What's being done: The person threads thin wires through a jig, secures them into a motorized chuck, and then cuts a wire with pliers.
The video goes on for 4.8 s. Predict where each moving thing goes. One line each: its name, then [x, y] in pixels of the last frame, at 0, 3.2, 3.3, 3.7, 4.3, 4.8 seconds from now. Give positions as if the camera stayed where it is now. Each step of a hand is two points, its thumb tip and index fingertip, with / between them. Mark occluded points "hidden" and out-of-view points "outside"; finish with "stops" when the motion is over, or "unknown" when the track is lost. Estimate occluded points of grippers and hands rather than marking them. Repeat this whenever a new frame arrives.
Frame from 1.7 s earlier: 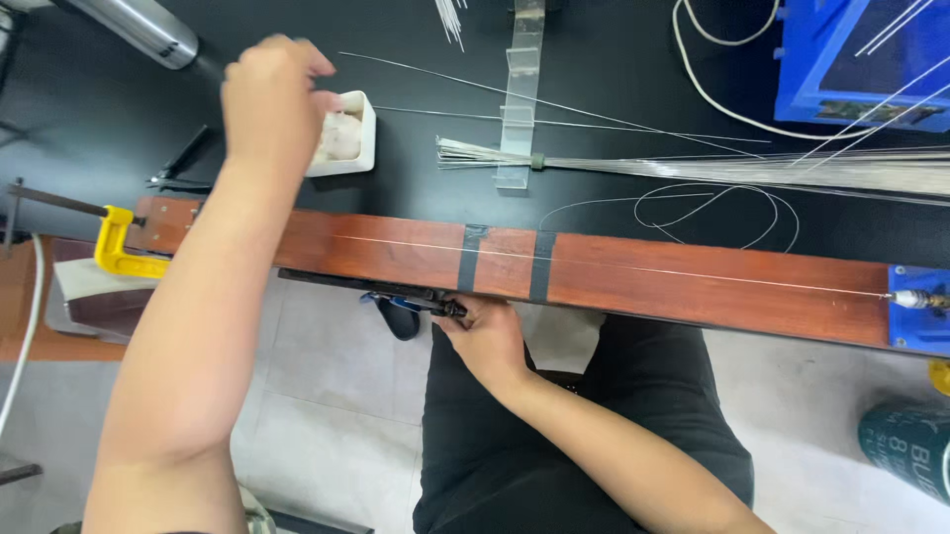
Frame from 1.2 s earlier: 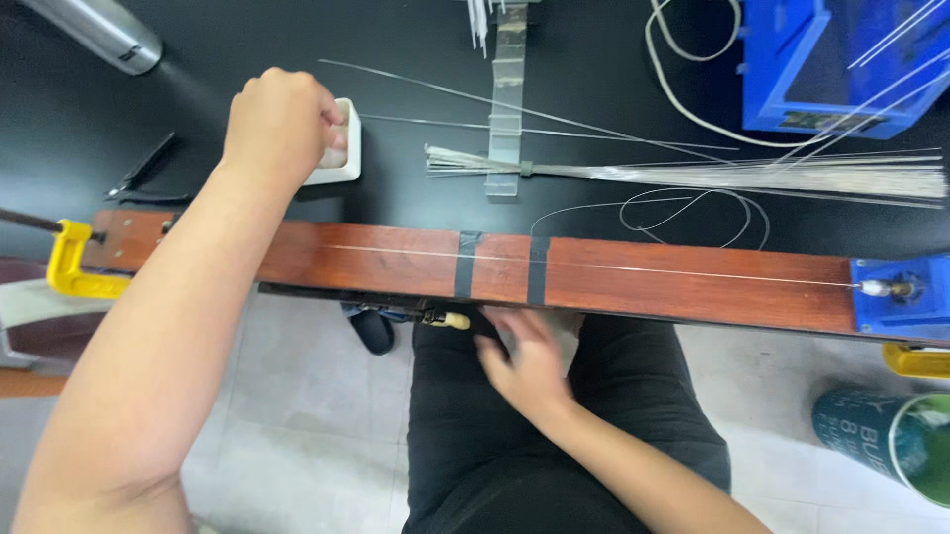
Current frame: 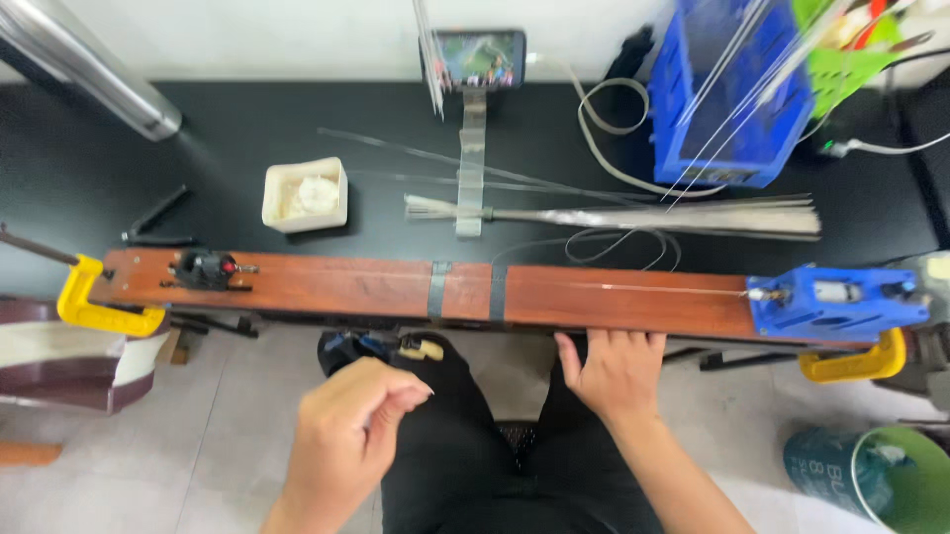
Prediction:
thin flexible silver wrapping wire: [616, 245] [529, 388] [594, 444] [605, 380] [613, 353] [667, 359]
right hand: [561, 338]/[596, 322] [894, 265]/[868, 273] [803, 387]/[783, 374] [689, 447]/[633, 430] [653, 354]/[682, 383] [714, 369]/[712, 381]

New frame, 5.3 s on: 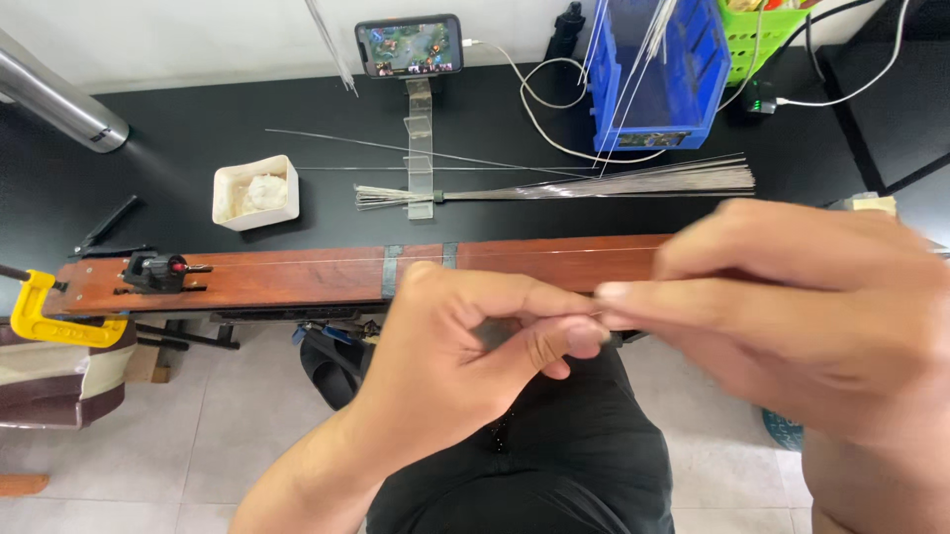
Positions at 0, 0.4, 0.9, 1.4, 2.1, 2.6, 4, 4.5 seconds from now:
thin flexible silver wrapping wire: [597, 310] [602, 347] [604, 357] [608, 356] [640, 361] [682, 339] [675, 256] [676, 255]
left hand: [594, 337]/[607, 312] [585, 361]/[595, 359] [591, 367]/[600, 363] [596, 367]/[600, 363] [621, 368]/[641, 362] [658, 337]/[663, 343] [671, 260]/[672, 264] [673, 259]/[673, 264]
right hand: [642, 277]/[617, 300] [633, 349]/[645, 332] [617, 324]/[619, 351] [624, 325]/[630, 355] [634, 366]/[656, 362] [708, 331]/[708, 346] [685, 237]/[692, 251] [686, 239]/[693, 252]

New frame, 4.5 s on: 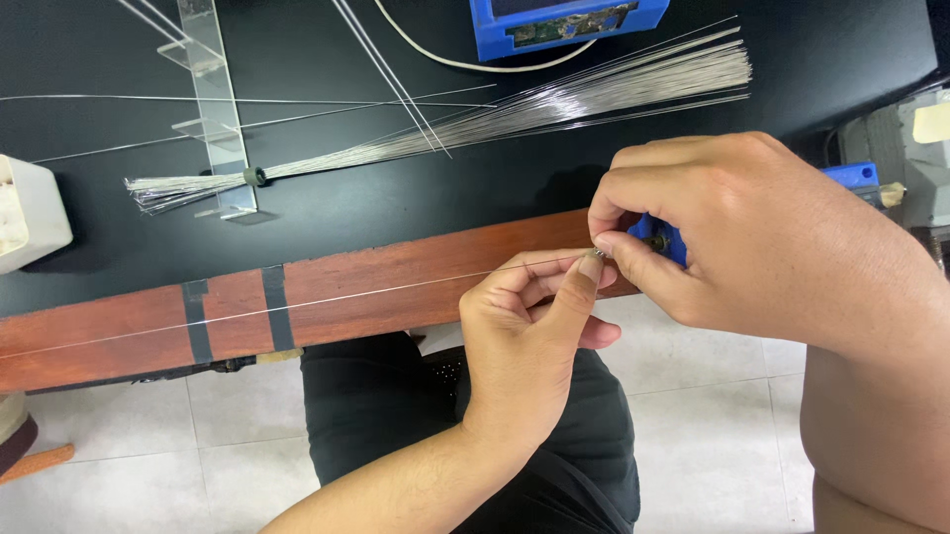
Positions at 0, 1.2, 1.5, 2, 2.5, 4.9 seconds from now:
thin flexible silver wrapping wire: [600, 255] [602, 268] [599, 270] [593, 254] [592, 254] [564, 289]
left hand: [595, 262]/[601, 258] [595, 280]/[601, 280] [599, 277]/[603, 280] [588, 256]/[593, 260] [590, 256]/[596, 260] [475, 429]/[469, 419]
right hand: [612, 233]/[624, 253] [616, 242]/[636, 270] [642, 246]/[627, 210] [615, 235]/[620, 253] [602, 231]/[604, 248] [558, 336]/[562, 298]

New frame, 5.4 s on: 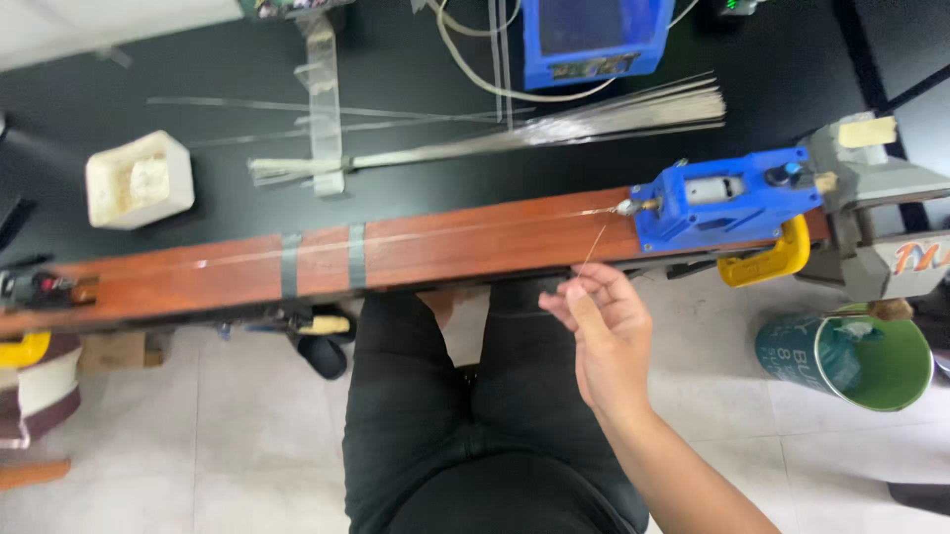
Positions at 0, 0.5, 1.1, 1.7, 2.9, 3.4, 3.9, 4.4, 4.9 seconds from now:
thin flexible silver wrapping wire: [582, 267] [584, 301] [597, 319] [583, 310] [601, 295] [598, 277] [586, 294] stops
right hand: [575, 288]/[583, 266] [579, 322]/[579, 306] [584, 359]/[584, 354] [565, 359]/[568, 355] [586, 370]/[586, 385] [314, 249]/[295, 231] [298, 242]/[266, 278] [306, 240]/[275, 276] [304, 236]/[275, 274]

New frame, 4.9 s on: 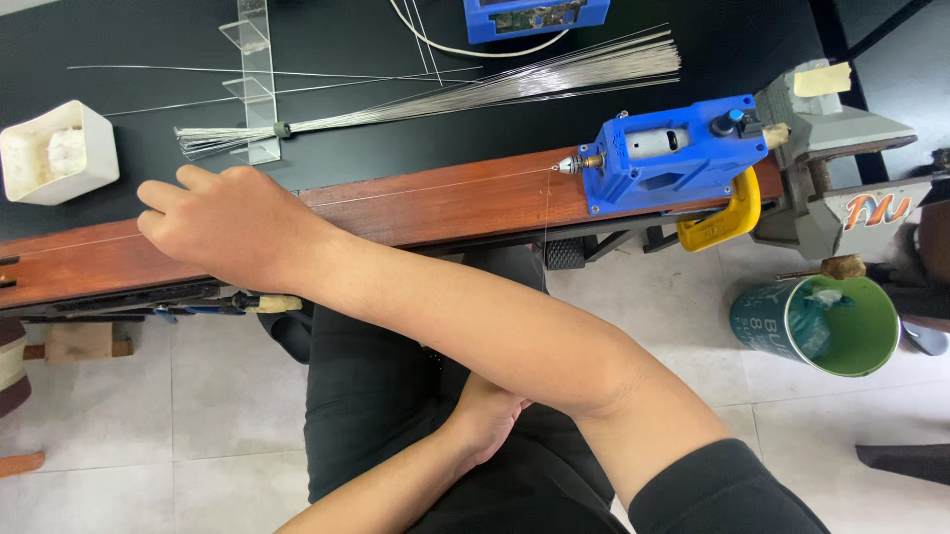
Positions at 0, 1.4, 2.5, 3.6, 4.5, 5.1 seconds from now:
thin flexible silver wrapping wire: [545, 260] [526, 262] [498, 266] [473, 259] [452, 258] [439, 259]
left hand: [539, 371]/[545, 349] [536, 378]/[534, 364] [504, 385]/[501, 384] [475, 388]/[449, 401] [454, 392]/[430, 403] [443, 397]/[419, 408]
right hand: [236, 202]/[201, 242] [215, 202]/[184, 242] [181, 215]/[158, 247] [181, 214]/[147, 252] stops

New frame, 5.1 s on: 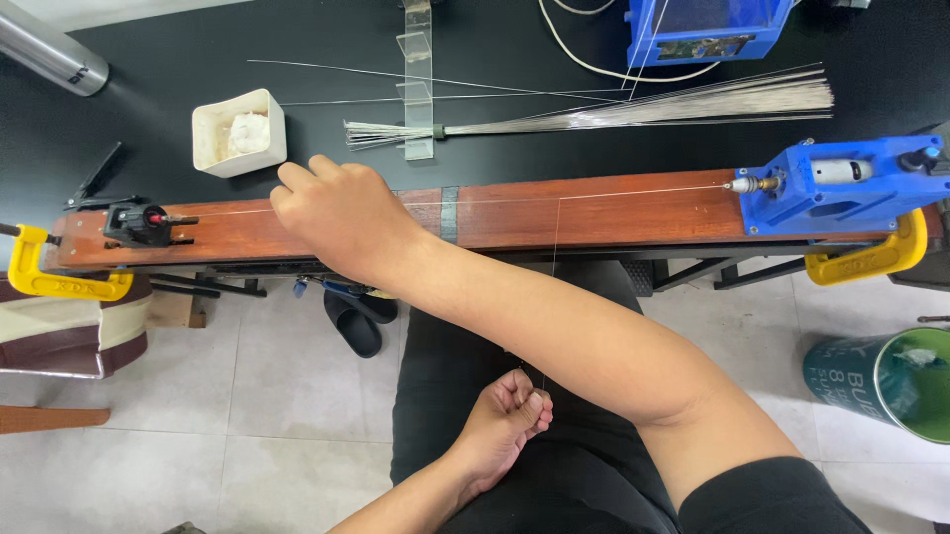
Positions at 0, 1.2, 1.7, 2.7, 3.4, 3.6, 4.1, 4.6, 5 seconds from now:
thin flexible silver wrapping wire: [554, 264] [529, 262] [518, 262] [487, 360] [470, 362] [468, 363] [460, 361] [446, 362] [437, 361]
left hand: [545, 398]/[521, 405] [518, 401]/[494, 409] [506, 401]/[481, 410] [485, 406]/[462, 412] [468, 406]/[446, 413] [466, 404]/[443, 412] [457, 403]/[434, 410] [444, 400]/[423, 409] [434, 396]/[416, 405]
right hand: [350, 200]/[318, 224] [346, 208]/[309, 223] [341, 209]/[307, 222] [330, 215]/[296, 221] [337, 222]/[296, 225] [335, 220]/[297, 226] [326, 220]/[294, 229] [315, 220]/[284, 228] [302, 222]/[277, 230]

